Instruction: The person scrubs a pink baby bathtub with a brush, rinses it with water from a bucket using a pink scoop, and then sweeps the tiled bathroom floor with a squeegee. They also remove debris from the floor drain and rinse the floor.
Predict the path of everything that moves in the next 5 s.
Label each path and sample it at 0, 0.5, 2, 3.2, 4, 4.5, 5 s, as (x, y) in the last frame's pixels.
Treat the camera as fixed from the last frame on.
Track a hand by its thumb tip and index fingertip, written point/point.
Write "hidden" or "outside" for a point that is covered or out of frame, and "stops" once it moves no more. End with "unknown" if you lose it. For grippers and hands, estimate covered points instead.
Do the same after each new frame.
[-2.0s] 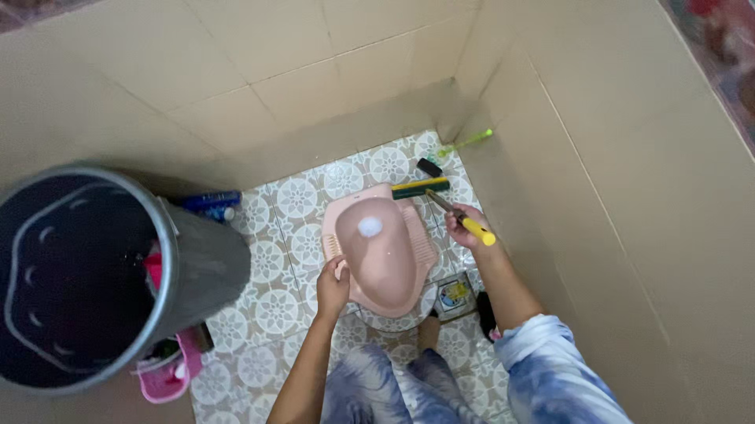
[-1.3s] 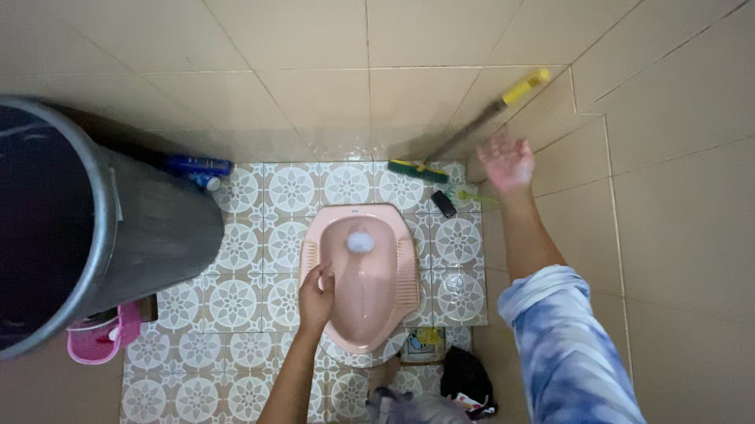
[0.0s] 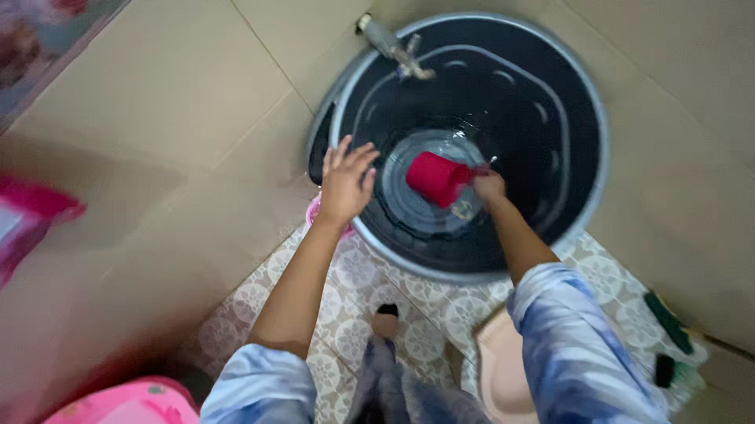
pink water scoop: (438, 178) (431, 163) (496, 311) outside outside outside outside
left hand: (372, 173)/(375, 154) (376, 135)/(380, 110) (463, 296)/(471, 297) outside outside outside outside
right hand: (471, 173)/(473, 165) (447, 172)/(452, 155) (476, 331)/(467, 331) outside outside outside outside

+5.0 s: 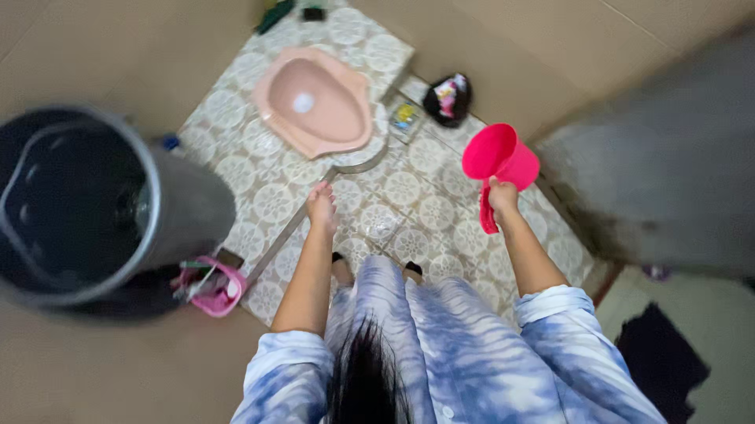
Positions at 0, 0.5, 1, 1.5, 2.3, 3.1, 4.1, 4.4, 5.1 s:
pink water scoop: (500, 159) (304, 135) (120, 179) (165, 172) (129, 245) (57, 305) (351, 281) (368, 289) (494, 82)
left hand: (327, 186)/(327, 181) (174, 282)/(181, 269) (103, 296)/(110, 292) (78, 284)/(55, 293) (83, 301)/(64, 317) (276, 418)/outside outside (397, 423)/outside (413, 343)/(395, 342)
right hand: (491, 172)/(484, 185) (311, 164)/(316, 174) (148, 207)/(144, 197) (176, 197)/(177, 191) (131, 233)/(140, 232) (50, 311)/(66, 313) (356, 287)/(369, 286) (388, 294)/(400, 296) (494, 142)/(497, 125)

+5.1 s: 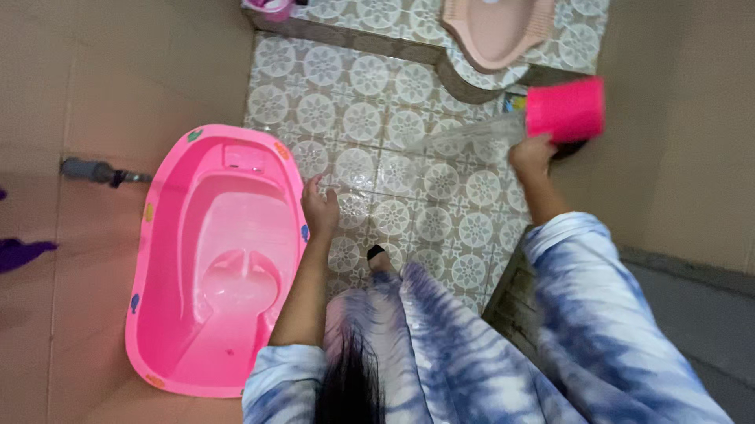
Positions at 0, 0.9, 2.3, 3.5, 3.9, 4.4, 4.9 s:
pink water scoop: (564, 111) (514, 50) outside hidden hidden hidden hidden
left hand: (330, 189)/(318, 175) (342, 86)/(328, 70) outside (487, 114)/(491, 107) (480, 112)/(479, 110) (477, 115)/(475, 111) (477, 114)/(473, 113)
right hand: (519, 143)/(533, 136) (510, 54)/(505, 57) outside (509, 105)/(536, 91) (505, 106)/(520, 94) (505, 111)/(519, 98) (511, 111)/(518, 99)

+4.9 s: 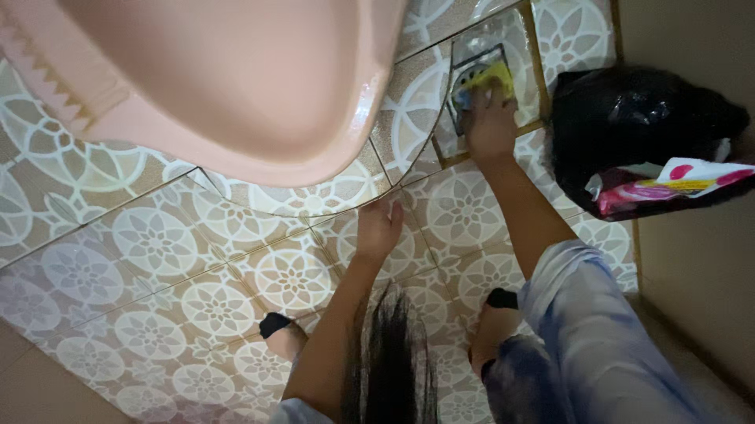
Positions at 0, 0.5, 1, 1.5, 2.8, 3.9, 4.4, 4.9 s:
yellow and blue wrapper scraps: (488, 82) (502, 73) (462, 126) (474, 152) hidden hidden hidden hidden
small blue scrap: hidden hidden hidden hidden (510, 38) hidden hidden (478, 93)
black plastic trash bag: (649, 141) (649, 141) (649, 141) (649, 141) (625, 168) (593, 193) stops
left hand: (398, 204)/(391, 199) (398, 203)/(395, 189) (397, 201)/(396, 182) (405, 205)/(406, 181) (660, 156)/(643, 138) (417, 146)/(431, 108) stops
right hand: (470, 114)/(474, 82) (484, 100)/(475, 77) (456, 153)/(444, 130) (456, 156)/(462, 142) (604, 154)/(629, 137) (453, 112)/(458, 82) (450, 125)/(452, 120) (466, 112)/(478, 95)

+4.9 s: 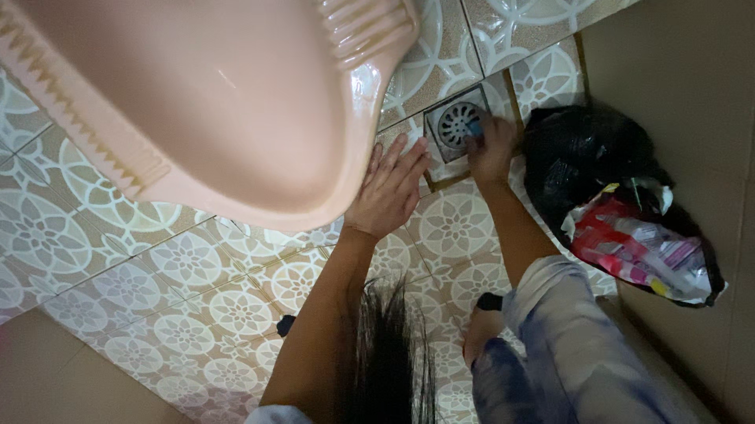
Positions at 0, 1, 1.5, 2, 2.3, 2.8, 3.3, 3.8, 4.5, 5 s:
lime green toilet brush: hidden hidden hidden hidden hidden outside outside outside (507, 218) (495, 220)
small blue scrap: (474, 128) (472, 180) hidden hidden hidden hidden hidden hidden hidden hidden
left hand: (413, 184)/(426, 156) (410, 185)/(424, 156) (341, 303)/(337, 269) outside (133, 393)/(48, 342) (236, 165)/(188, 70) (265, 190)/(220, 110) (311, 325)/(274, 269) (387, 368)/(371, 337) (386, 337)/(381, 310)
right hand: (466, 137)/(477, 121) (465, 177)/(467, 165) (532, 239)/(540, 237) (443, 295)/(445, 278) outside outside (610, 17)/outside (552, 132)/(571, 84) (508, 256)/(521, 229) (496, 266)/(501, 240)

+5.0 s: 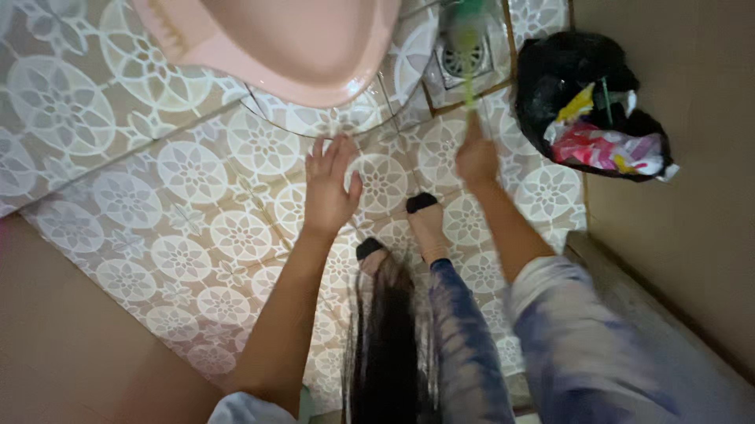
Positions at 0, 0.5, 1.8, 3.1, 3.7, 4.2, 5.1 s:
lime green toilet brush: (468, 68) (468, 82) (491, 100) (447, 103) (486, 109) (507, 93) (463, 92)
left hand: (355, 174)/(350, 138) (377, 162)/(374, 125) (387, 161)/(382, 122) (390, 166)/(381, 131) (389, 170)/(379, 134) (386, 171)/(374, 136) (373, 174)/(362, 138)
right hand: (470, 142)/(476, 111) (477, 163)/(484, 132) (494, 170)/(502, 144) (476, 177)/(473, 144) (504, 174)/(503, 146) (502, 152)/(508, 127) (479, 160)/(484, 132)

